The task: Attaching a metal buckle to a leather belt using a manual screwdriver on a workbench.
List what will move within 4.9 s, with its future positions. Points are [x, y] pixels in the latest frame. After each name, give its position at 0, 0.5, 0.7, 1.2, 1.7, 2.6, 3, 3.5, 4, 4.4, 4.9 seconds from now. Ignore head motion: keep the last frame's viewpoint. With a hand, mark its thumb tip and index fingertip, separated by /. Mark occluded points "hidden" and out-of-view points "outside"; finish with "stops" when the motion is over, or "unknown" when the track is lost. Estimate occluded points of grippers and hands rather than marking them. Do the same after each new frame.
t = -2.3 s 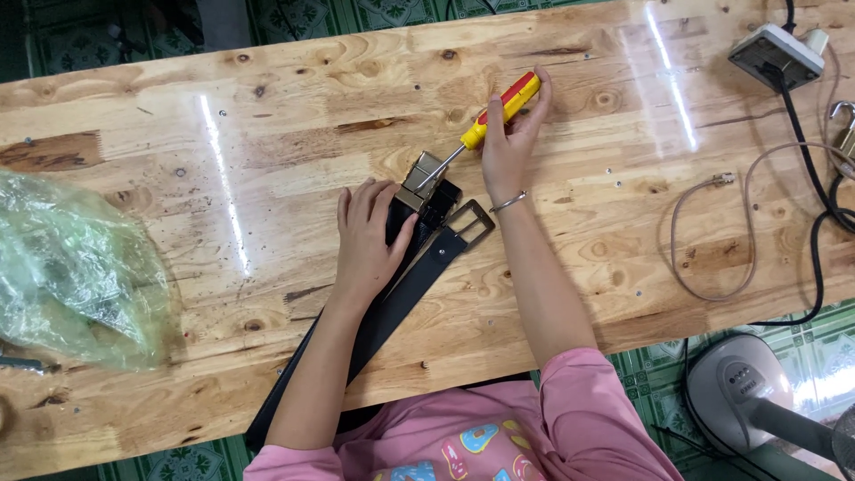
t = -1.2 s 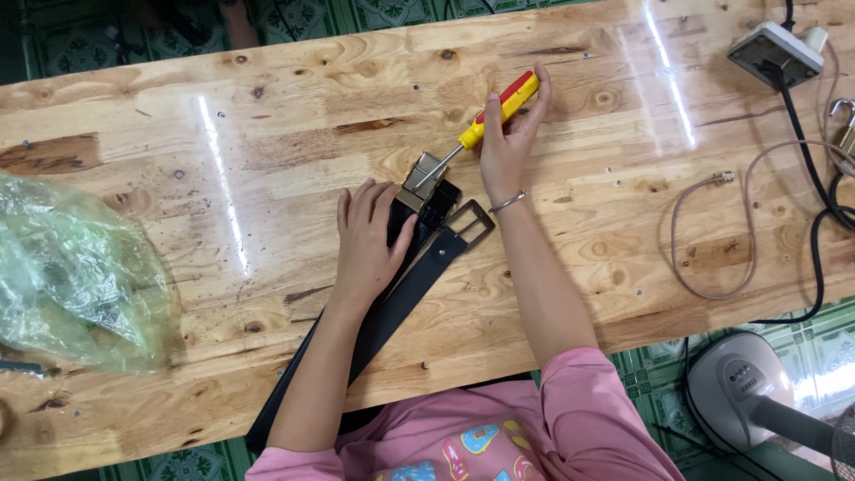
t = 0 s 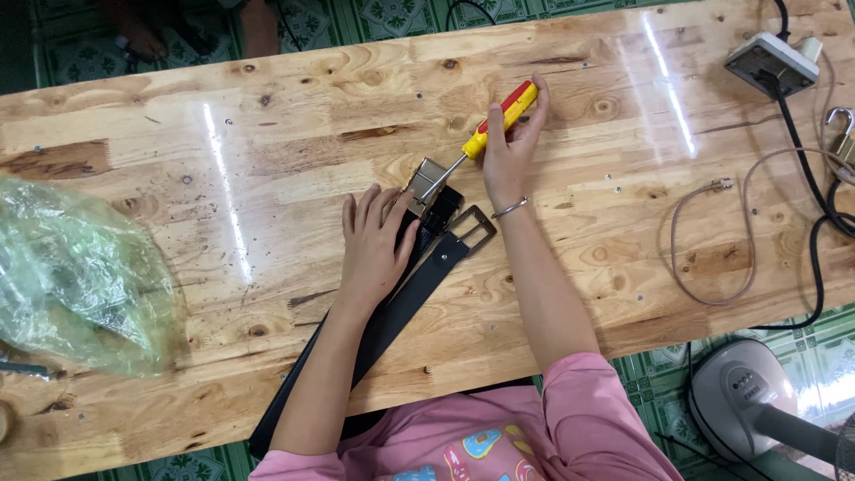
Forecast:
left hand: [415, 223]/[412, 194] [415, 223]/[414, 196] [415, 223]/[411, 193] [415, 223]/[403, 189] [415, 223]/[403, 189] [415, 223]/[405, 190] [436, 238]/[418, 225] [436, 237]/[424, 234] [437, 234]/[432, 210] stops
right hand: [495, 104]/[531, 78] [494, 106]/[536, 78] [505, 103]/[545, 82] [502, 104]/[538, 80] [502, 103]/[539, 80] [504, 103]/[534, 80] [511, 107]/[549, 77] [498, 103]/[534, 76] [489, 110]/[529, 75] [487, 114]/[524, 76] [488, 115]/[523, 79]

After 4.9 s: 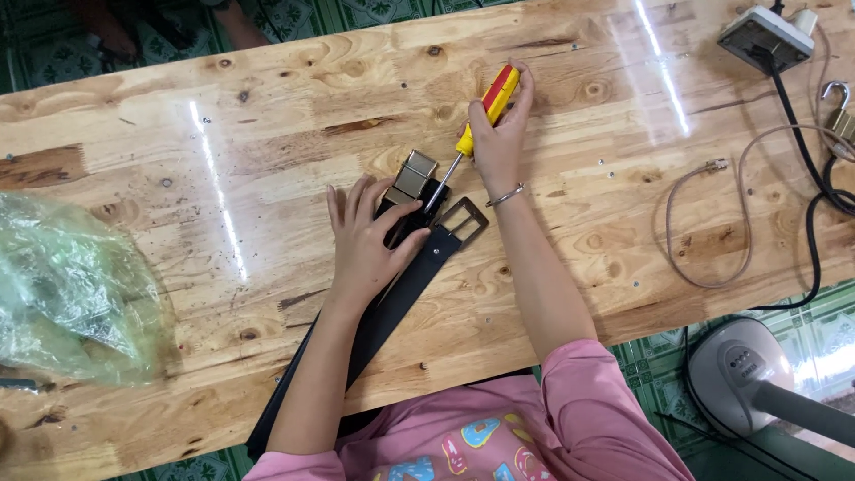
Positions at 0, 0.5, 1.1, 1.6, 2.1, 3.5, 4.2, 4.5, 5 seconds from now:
yellow and red screwdriver: [481, 120] [480, 121] [482, 120] [532, 117] [527, 118] [508, 121] [524, 117] [501, 115] [504, 114]
right hand: [474, 103]/[508, 64] [474, 103]/[508, 65] [475, 102]/[518, 64] [543, 94]/[588, 82] [537, 94]/[581, 80] [506, 99]/[565, 72] [524, 96]/[585, 71] [496, 95]/[546, 61] [502, 91]/[555, 63]

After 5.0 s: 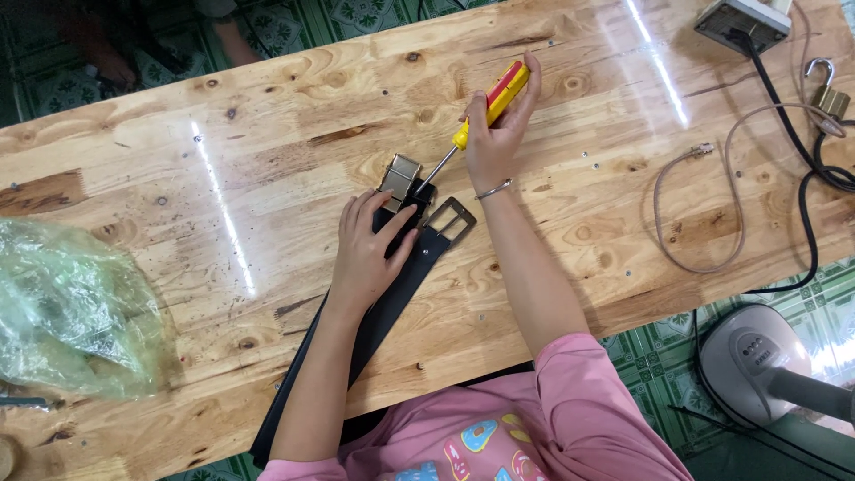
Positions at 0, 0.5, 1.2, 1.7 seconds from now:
yellow and red screwdriver: [482, 114] [485, 113] [508, 111] [510, 112]
left hand: [412, 231]/[414, 206] [415, 232]/[414, 205] [433, 228]/[419, 199] [449, 232]/[431, 198]
right hand: [479, 92]/[528, 60] [481, 93]/[530, 60] [510, 89]/[561, 68] [513, 88]/[565, 68]

